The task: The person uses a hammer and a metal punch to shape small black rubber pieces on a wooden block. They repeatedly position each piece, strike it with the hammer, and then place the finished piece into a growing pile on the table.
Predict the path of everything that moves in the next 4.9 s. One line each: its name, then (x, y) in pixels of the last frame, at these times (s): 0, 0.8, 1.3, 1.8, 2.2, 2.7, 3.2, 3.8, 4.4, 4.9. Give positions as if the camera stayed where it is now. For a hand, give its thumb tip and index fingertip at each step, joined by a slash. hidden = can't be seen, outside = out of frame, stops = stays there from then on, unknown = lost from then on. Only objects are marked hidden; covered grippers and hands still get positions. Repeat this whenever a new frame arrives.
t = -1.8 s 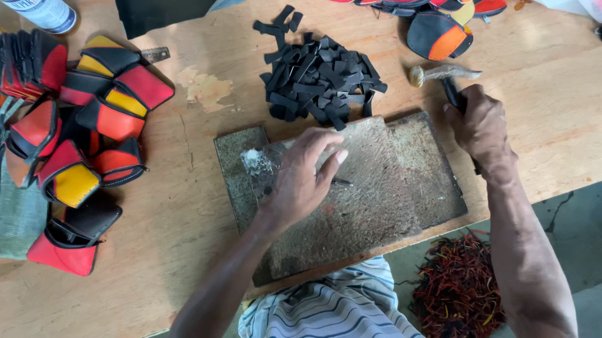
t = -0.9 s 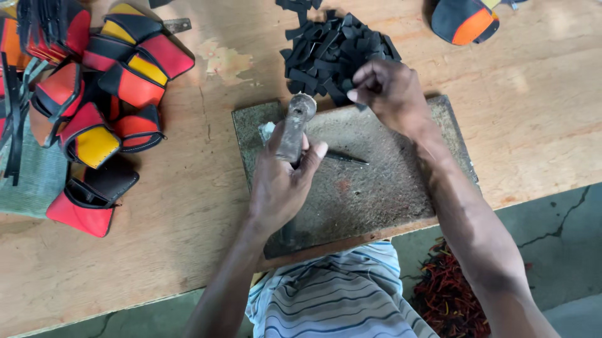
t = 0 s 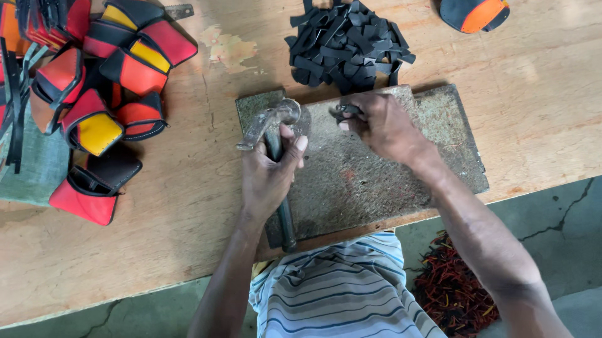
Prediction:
metal cobbler's hammer: (275, 150) (256, 190) (260, 178) (265, 169) (265, 174) (272, 173) (255, 173) (250, 173) (247, 175) (246, 176)
dark metal hole punch: (349, 111) (437, 143) (361, 160) (353, 137) (351, 146) (355, 135) (350, 148) (343, 154) (340, 156) (336, 162)
small black rubber tab: (339, 115) (407, 126) (346, 164) (339, 154) (341, 165) (333, 170) stops
left hand: (302, 139)/(292, 136) (271, 175)/(268, 169) (278, 164)/(275, 156) (288, 154)/(285, 154) (287, 159)/(283, 157) (294, 161)/(282, 159) (274, 163)/(266, 154) (266, 162)/(260, 156) (264, 163)/(259, 160) (259, 166)/(249, 153)
right hand: (346, 114)/(344, 101) (406, 135)/(416, 134) (349, 155)/(353, 159) (356, 144)/(361, 149) (348, 161)/(342, 163) (360, 147)/(349, 148) (346, 160)/(343, 153) (341, 167)/(337, 162) (340, 170)/(337, 166) (342, 166)/(331, 168)

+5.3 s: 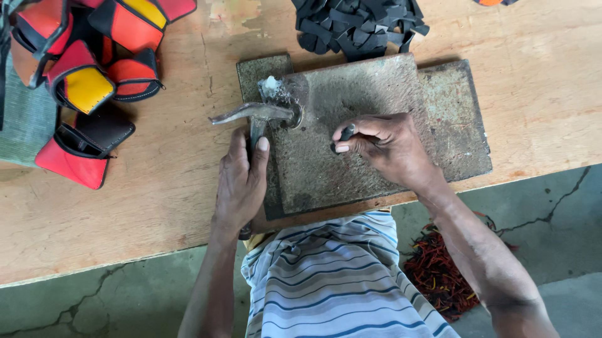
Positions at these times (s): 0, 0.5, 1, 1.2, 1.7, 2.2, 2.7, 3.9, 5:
metal cobbler's hammer: (254, 145) (258, 146) (267, 139) (304, 136) (311, 140) (284, 102) (277, 102) (263, 109) (260, 113)
dark metal hole punch: (346, 133) (352, 132) (356, 139) (353, 142) (351, 138) (350, 135) (347, 140) (346, 130) (355, 119)
small black rubber tab: (338, 146) (338, 146) (338, 146) (338, 146) (338, 146) (338, 146) (338, 146) (335, 134) (340, 139)
left hand: (265, 138)/(262, 130) (267, 146)/(261, 143) (276, 158)/(268, 121) (294, 165)/(298, 118) (339, 132)/(355, 66) (296, 112)/(302, 70) (280, 100)/(284, 109) (280, 111)/(272, 111) (276, 117)/(268, 115)
right hand: (346, 142)/(339, 138) (342, 142)/(344, 136) (344, 151)/(344, 139) (345, 153)/(341, 137) (343, 149)/(338, 143) (345, 144)/(344, 135) (357, 141)/(340, 149) (341, 136)/(337, 129) (347, 131)/(345, 122)

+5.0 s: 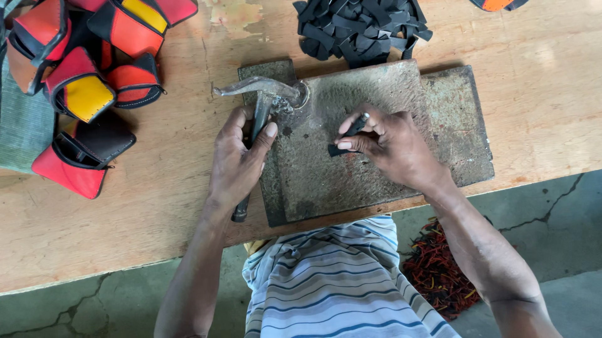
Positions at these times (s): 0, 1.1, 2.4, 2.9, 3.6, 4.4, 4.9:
metal cobbler's hammer: (260, 122) (264, 121) (269, 134) (308, 120) (283, 81) (298, 159) (298, 159)
dark metal hole punch: (356, 127) (347, 134) (344, 140) (344, 140) (361, 116) (369, 110) (369, 110)
small black rubber tab: (340, 148) (340, 148) (340, 148) (340, 148) (340, 148) (340, 146) (352, 108)
left hand: (276, 125)/(267, 123) (272, 122)/(276, 120) (269, 151)/(274, 123) (318, 133)/(327, 88) (285, 80)/(291, 91) (317, 129)/(318, 117) (337, 115)/(339, 92)
right hand: (348, 139)/(345, 131) (343, 148)/(335, 141) (338, 156)/(336, 141) (338, 156)/(335, 143) (348, 130)/(345, 129) (350, 146)/(354, 143) (367, 117)/(366, 99)

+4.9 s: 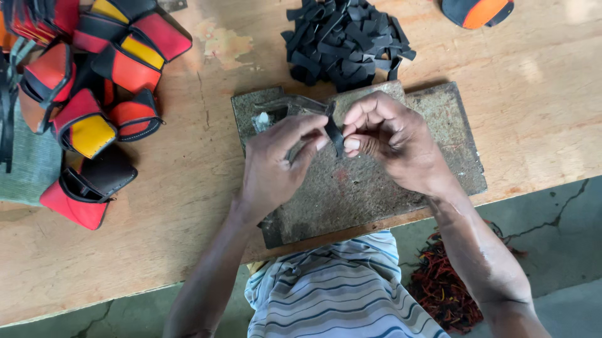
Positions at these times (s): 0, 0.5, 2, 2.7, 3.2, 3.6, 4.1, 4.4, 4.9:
small black rubber tab: (335, 134) (343, 104) (348, 97) (343, 90) (341, 92) (338, 96) (328, 128) (312, 128) (271, 95)
left hand: (322, 140)/(322, 120) (325, 115)/(328, 84) (338, 107)/(341, 91) (334, 104)/(328, 73) (333, 105)/(332, 83) (335, 112)/(331, 87) (319, 137)/(316, 128) (305, 125)/(303, 120) (253, 47)/(245, 43)
right hand: (352, 141)/(348, 124) (354, 118)/(349, 97) (353, 96)/(371, 68) (354, 96)/(356, 75) (352, 95)/(352, 75) (348, 99)/(349, 81) (325, 134)/(332, 134) (321, 135)/(312, 124) (312, 76)/(304, 39)

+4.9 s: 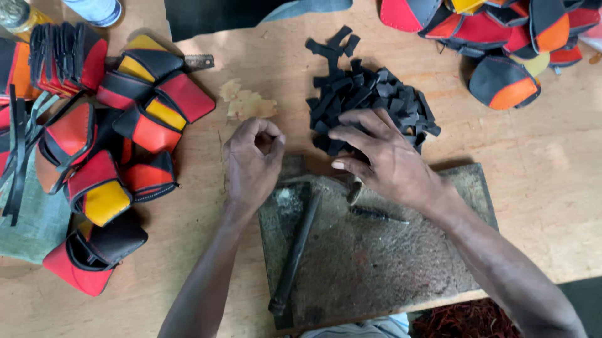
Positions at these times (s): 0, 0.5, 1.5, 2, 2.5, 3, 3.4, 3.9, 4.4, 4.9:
metal cobbler's hammer: (304, 223) (304, 223) (304, 223) (304, 223) (304, 223) (304, 223) (304, 223) (311, 218) (305, 223) (395, 248)
dark metal hole punch: (378, 215) (378, 215) (378, 215) (378, 215) (378, 215) (375, 215) (347, 240) hidden hidden hidden
small black rubber tab: (295, 178) (258, 143) stops
small black rubber tab: hidden hidden hidden (389, 201) (360, 279) (353, 274) stops
pile of black rubber tabs: (371, 106) (357, 123) (383, 128) (380, 148) stops
left hand: (282, 135)/(275, 133) (328, 155)/(296, 86) (372, 198)/(358, 161) (320, 237)/(305, 210) (318, 239)/(302, 211) (314, 243)/(306, 223) (341, 256)/(337, 230) (310, 238)/(289, 228) (311, 239)/(293, 239) (383, 285)/(366, 270)
right hand: (339, 168)/(334, 135) (312, 96)/(313, 62) (404, 182)/(384, 170) (388, 197)/(389, 187) (369, 259)/(358, 270) (385, 229)/(386, 215) (372, 249)/(368, 242) (349, 282)/(338, 243) (352, 294)/(343, 246) (379, 257)/(361, 230)

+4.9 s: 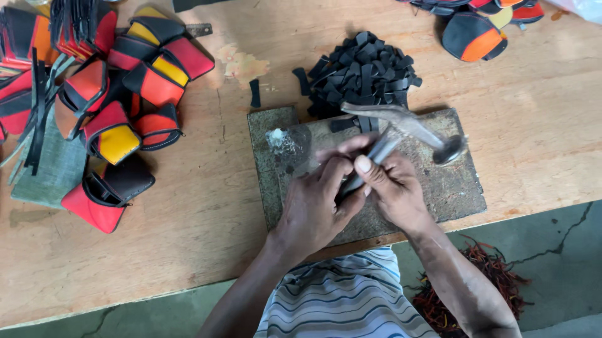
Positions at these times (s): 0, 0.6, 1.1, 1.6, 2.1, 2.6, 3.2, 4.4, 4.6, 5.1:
metal cobbler's hammer: (374, 156) (425, 134) (391, 126) (303, 103) (291, 118) (297, 122) (279, 116) (284, 120) stops
dark metal hole punch: hidden (300, 153) (303, 160) (334, 146) (359, 144) (338, 182) (338, 186) (336, 185) (335, 185) (371, 136)
small black rubber tab: (339, 183) (339, 183) (339, 183) (339, 183) (339, 183) (327, 190) (333, 191) (330, 193) (330, 193) (337, 190)
left hand: (364, 187)/(349, 175) (306, 162)/(310, 152) (309, 161)/(315, 155) (352, 162)/(349, 164) (327, 158)/(322, 132) (304, 151)/(274, 110) (290, 143)/(269, 112) (295, 147)/(276, 112) stops
right hand: (360, 161)/(346, 146) (404, 134)/(405, 131) (370, 133)/(369, 127) (364, 127)/(362, 92) (378, 148)/(369, 145) (341, 189)/(336, 174) (342, 197)/(339, 180) (336, 199)/(337, 182) (336, 199)/(337, 181) (375, 153)/(363, 152)

